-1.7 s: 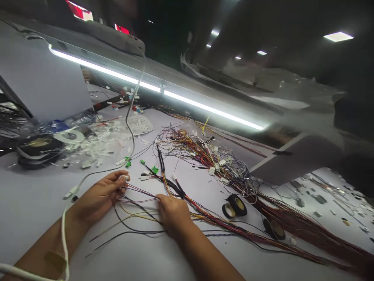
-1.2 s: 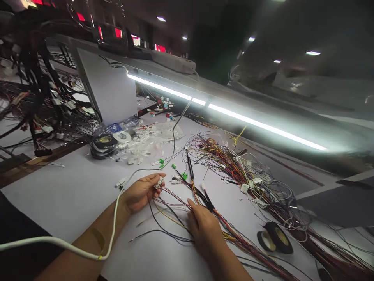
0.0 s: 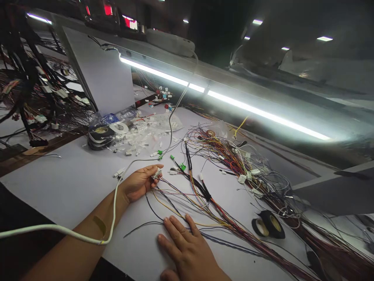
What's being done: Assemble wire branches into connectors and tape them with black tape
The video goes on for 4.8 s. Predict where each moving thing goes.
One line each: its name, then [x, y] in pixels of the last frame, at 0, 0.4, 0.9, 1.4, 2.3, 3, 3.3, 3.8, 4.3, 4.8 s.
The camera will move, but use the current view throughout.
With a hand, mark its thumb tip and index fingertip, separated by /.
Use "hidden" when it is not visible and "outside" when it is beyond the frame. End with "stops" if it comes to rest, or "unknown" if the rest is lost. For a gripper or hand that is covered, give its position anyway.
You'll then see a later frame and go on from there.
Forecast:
wire harness branch with large white connector: [174, 188] [173, 188] [173, 187] [173, 184] [176, 185] [165, 178] [162, 174] [164, 177] stops
right hand: outside/[158, 238] outside/[159, 239] [164, 264]/[158, 238] [170, 278]/[161, 271] [240, 225]/[233, 225] [167, 171]/[160, 168] [166, 174]/[163, 173] [169, 174]/[168, 177] [169, 175]/[167, 179] [168, 175]/[167, 180]

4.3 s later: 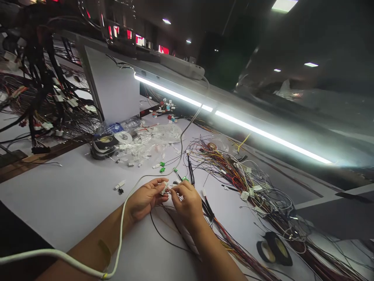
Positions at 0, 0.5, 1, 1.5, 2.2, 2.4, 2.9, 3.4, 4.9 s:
wire harness branch with large white connector: [168, 190] [169, 191] [168, 191] [171, 190] [172, 191] [173, 195] [178, 194] [176, 197] [181, 193]
large black tape roll: [278, 248] [278, 248] [278, 248] [278, 248] [278, 248] [278, 248] [279, 247] [190, 196] [170, 204]
left hand: [167, 186]/[168, 181] [168, 186]/[169, 183] [169, 187]/[170, 183] [170, 187]/[172, 186] [167, 185]/[170, 181] [170, 193]/[171, 190] [173, 189]/[172, 189] [172, 195]/[173, 193] [178, 183]/[176, 178]
right hand: [174, 189]/[171, 193] [173, 190]/[171, 195] [172, 192]/[169, 195] [170, 192]/[168, 196] [176, 195]/[178, 199] [174, 196]/[177, 202] [281, 251]/[276, 238] [196, 204]/[190, 202] [187, 196]/[189, 176]

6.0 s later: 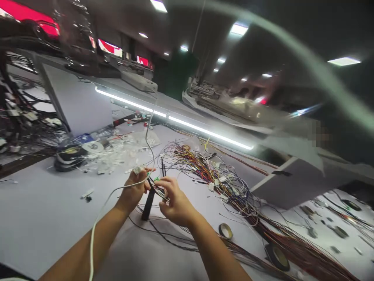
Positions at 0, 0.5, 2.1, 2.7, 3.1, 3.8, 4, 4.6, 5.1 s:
wire harness branch with large white connector: [153, 186] [161, 191] [156, 183] [153, 186] [151, 184] [144, 207] [151, 197] [134, 241] [134, 241]
large black tape roll: [148, 204] [172, 190] [164, 209] hidden hidden [214, 208] stops
thin wire branch with bare terminals: hidden hidden hidden hidden hidden [136, 207] [136, 207] [140, 199] [144, 185]
left hand: [147, 172]/[149, 170] [158, 184]/[164, 185] [166, 195]/[169, 197] [166, 197]/[165, 203] [166, 199]/[163, 202] [136, 207]/[138, 206] [129, 220]/[133, 212] [133, 206]/[136, 206] [106, 176]/[106, 174]
right hand: [161, 204]/[155, 183] [173, 189]/[176, 185] [169, 201]/[162, 191] [168, 201]/[166, 202] unknown

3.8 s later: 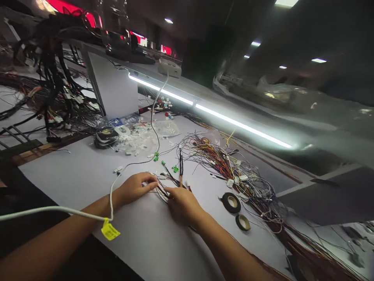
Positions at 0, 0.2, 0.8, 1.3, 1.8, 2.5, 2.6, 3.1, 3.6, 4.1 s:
wire harness branch with large white connector: [163, 188] [170, 181] [153, 215] stops
small white connector: hidden hidden hidden hidden [153, 157] [158, 161] [157, 163] [159, 163] stops
thin wire branch with bare terminals: [158, 187] [158, 187] [160, 181] [165, 169] [165, 159] [165, 164] [166, 163] [166, 165] stops
left hand: [158, 187]/[159, 187] [152, 197]/[155, 191] [155, 185]/[157, 186] [133, 156]/[132, 154] [152, 160]/[155, 158] [158, 162]/[158, 158] [159, 163]/[158, 159] [157, 161]/[160, 159] stops
right hand: [170, 199]/[163, 188] [177, 195]/[173, 188] [164, 196]/[161, 189] [164, 175]/[162, 177] [163, 160]/[161, 163] [163, 164]/[162, 165] [163, 164]/[163, 166] [165, 166]/[164, 167] stops

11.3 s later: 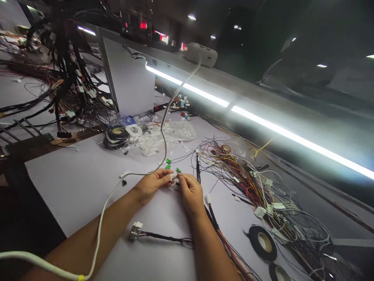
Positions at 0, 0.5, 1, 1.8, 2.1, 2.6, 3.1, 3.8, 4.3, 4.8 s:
left hand: [172, 176]/[172, 172] [172, 176]/[173, 176] [171, 175]/[172, 171] [173, 178]/[173, 172] [174, 179]/[174, 173] [174, 179]/[173, 174] [175, 179]/[174, 173] [174, 178]/[174, 179] [172, 178]/[174, 173] [172, 178]/[174, 173]
right hand: [180, 177]/[175, 177] [175, 181]/[170, 178] [181, 181]/[181, 184] [179, 183]/[178, 186] [179, 183]/[177, 185] [178, 181]/[176, 184] [176, 183]/[174, 185] [175, 183]/[173, 181] [180, 183]/[178, 187] [179, 184]/[178, 187]

